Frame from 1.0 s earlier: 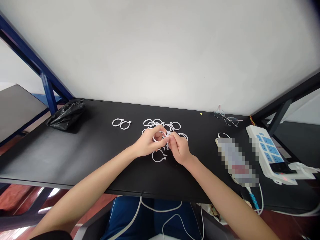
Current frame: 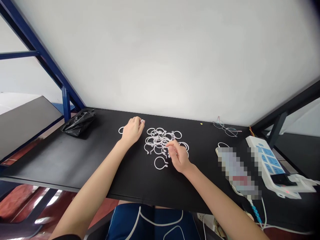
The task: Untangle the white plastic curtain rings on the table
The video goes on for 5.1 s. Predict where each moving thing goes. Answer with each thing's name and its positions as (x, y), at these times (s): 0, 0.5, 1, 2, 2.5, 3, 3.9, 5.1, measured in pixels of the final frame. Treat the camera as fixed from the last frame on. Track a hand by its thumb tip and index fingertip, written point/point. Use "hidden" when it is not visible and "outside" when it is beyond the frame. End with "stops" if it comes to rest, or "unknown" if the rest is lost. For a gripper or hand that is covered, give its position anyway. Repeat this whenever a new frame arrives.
white plastic curtain ring: hidden hidden hidden (159, 137) (163, 140) (163, 141) (159, 142) (158, 144)
left hand: (144, 122)/(142, 123) (141, 126)/(136, 122) (147, 127)/(147, 126) (159, 136)/(161, 134) (163, 141)/(164, 139) (164, 141)/(165, 141) (167, 145)/(165, 132) (158, 140)/(157, 146)
right hand: (169, 147)/(167, 149) (168, 149)/(165, 151) (167, 149)/(164, 151) (167, 145)/(170, 134) (169, 142)/(171, 134) (170, 142)/(172, 139) (166, 145)/(169, 147) (161, 151)/(160, 152)

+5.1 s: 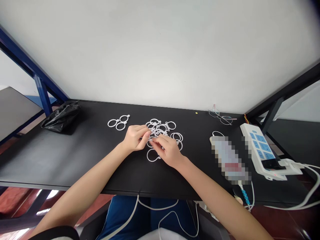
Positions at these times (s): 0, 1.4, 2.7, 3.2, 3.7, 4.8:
right hand: (153, 143)/(151, 145) (152, 143)/(152, 147) stops

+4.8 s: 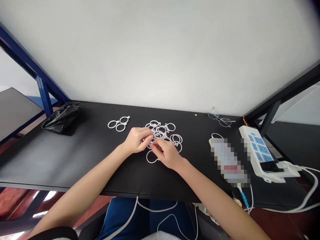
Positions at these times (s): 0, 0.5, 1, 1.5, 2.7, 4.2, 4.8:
white plastic curtain ring: (150, 139) (151, 137) (149, 136) (148, 135) (146, 130) hidden (129, 126)
white plastic curtain ring: (152, 157) (152, 157) (152, 157) (152, 157) (151, 156) (149, 155) (152, 136)
left hand: (152, 136)/(151, 140) (154, 136)/(153, 140) (153, 133)/(151, 136) (154, 135)/(152, 134) (151, 127)/(149, 127) (137, 123)/(136, 118) (151, 129)/(155, 126)
right hand: (152, 146)/(153, 150) (153, 145)/(153, 150) (152, 146)/(149, 142) (152, 146)/(148, 139) (145, 158)/(146, 155) (147, 153)/(144, 157) (153, 144)/(146, 143)

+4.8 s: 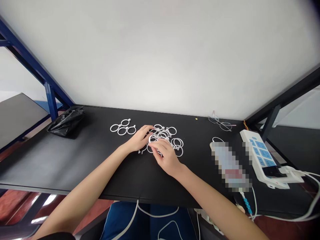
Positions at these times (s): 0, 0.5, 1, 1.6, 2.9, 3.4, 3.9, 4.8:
white plastic curtain ring: (153, 140) (151, 142) (153, 140) (157, 139) (160, 140) (159, 140) (158, 138) (155, 142)
left hand: (152, 133)/(156, 129) (154, 144)/(157, 133) (151, 130)/(155, 135) (159, 144)/(159, 139) (162, 147)/(164, 138) (162, 146)/(163, 136) (159, 143)/(161, 136) (158, 141)/(162, 140)
right hand: (154, 147)/(148, 146) (153, 148)/(147, 147) (157, 144)/(151, 147) (156, 145)/(149, 145) (158, 145)/(148, 144) (156, 145)/(150, 141) (170, 138)/(166, 139) (162, 143)/(164, 152)

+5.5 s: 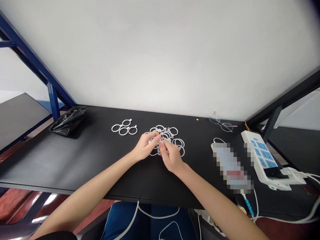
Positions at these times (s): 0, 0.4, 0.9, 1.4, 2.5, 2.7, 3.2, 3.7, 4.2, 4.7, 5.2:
white plastic curtain ring: (156, 139) (155, 139) (153, 138) (153, 139) (153, 140) (153, 140) (153, 140) (149, 134) (133, 126) (128, 126) hidden
left hand: (160, 135)/(160, 142) (160, 137)/(160, 143) (161, 136)/(159, 140) (161, 136)/(158, 143) (161, 138)/(158, 146) (161, 138)/(157, 146) (161, 139)/(157, 146) (152, 127)/(154, 138) (141, 128)/(135, 125) (137, 126)/(132, 123) (144, 141)/(143, 139)
right hand: (161, 144)/(162, 153) (163, 143)/(165, 153) (161, 144)/(158, 147) (163, 143)/(161, 148) (162, 144)/(163, 152) (163, 144)/(163, 152) (163, 144)/(163, 153) (167, 145)/(165, 152) (164, 146)/(163, 151) stops

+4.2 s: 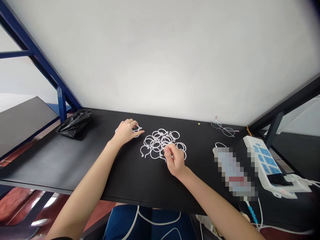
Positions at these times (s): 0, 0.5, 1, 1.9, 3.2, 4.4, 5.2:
white plastic curtain ring: hidden hidden (149, 141) (145, 138) (153, 144) (156, 144) (155, 140)
left hand: (143, 131)/(138, 128) (140, 130)/(135, 126) (146, 144)/(146, 142) (150, 143)/(149, 142) (159, 149)/(162, 154) (159, 146)/(162, 148) (159, 147)/(157, 137)
right hand: (166, 149)/(165, 154) (164, 150)/(164, 155) (164, 150)/(163, 155) (164, 150)/(163, 154) (158, 149)/(157, 145) (161, 146)/(160, 144) (166, 145)/(163, 142)

